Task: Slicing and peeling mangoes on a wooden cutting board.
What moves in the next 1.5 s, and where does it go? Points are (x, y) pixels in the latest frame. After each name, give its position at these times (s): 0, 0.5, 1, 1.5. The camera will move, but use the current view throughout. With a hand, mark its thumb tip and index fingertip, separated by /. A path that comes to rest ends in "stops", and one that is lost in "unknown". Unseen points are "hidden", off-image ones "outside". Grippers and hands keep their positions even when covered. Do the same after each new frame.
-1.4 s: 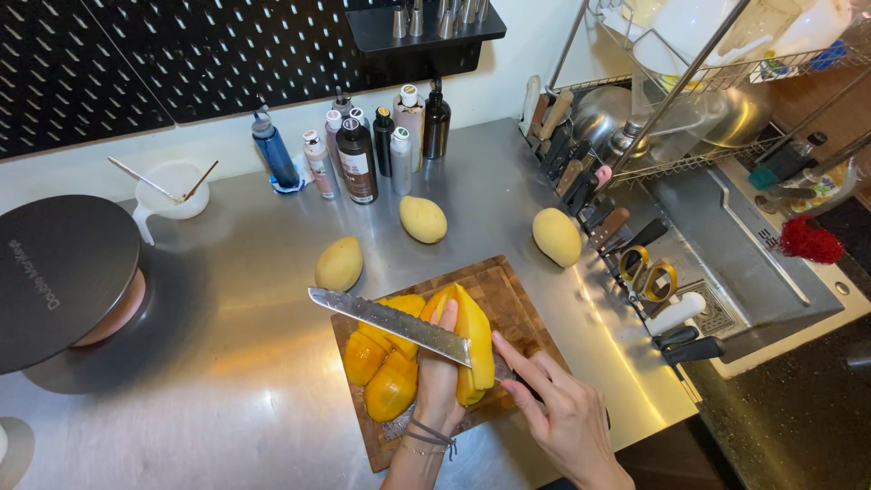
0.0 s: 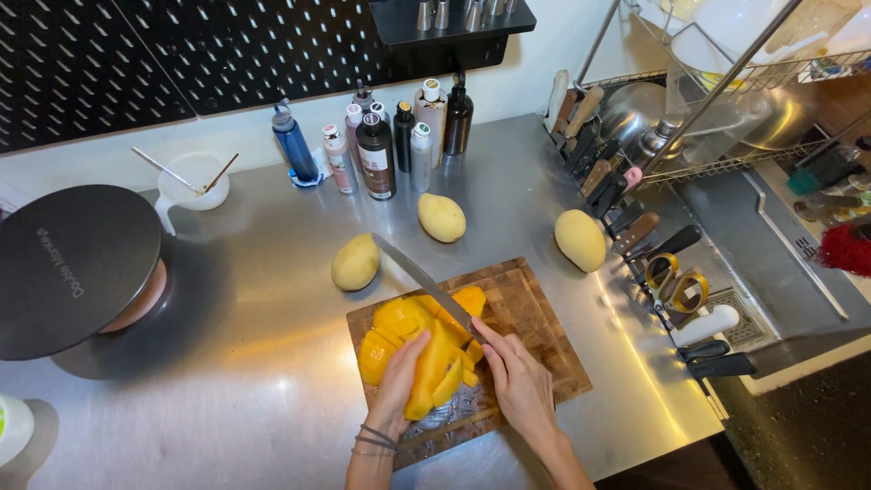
long kitchen knife with black handle: (444, 299) (569, 332) outside (739, 480)
large peeled mango core piece: (434, 370) (457, 362) outside hidden
left hand: (431, 336)/(449, 337) (431, 320)/(482, 320) outside (571, 441)/(561, 421)
right hand: (487, 350)/(479, 319) (581, 399)/(594, 369) outside outside

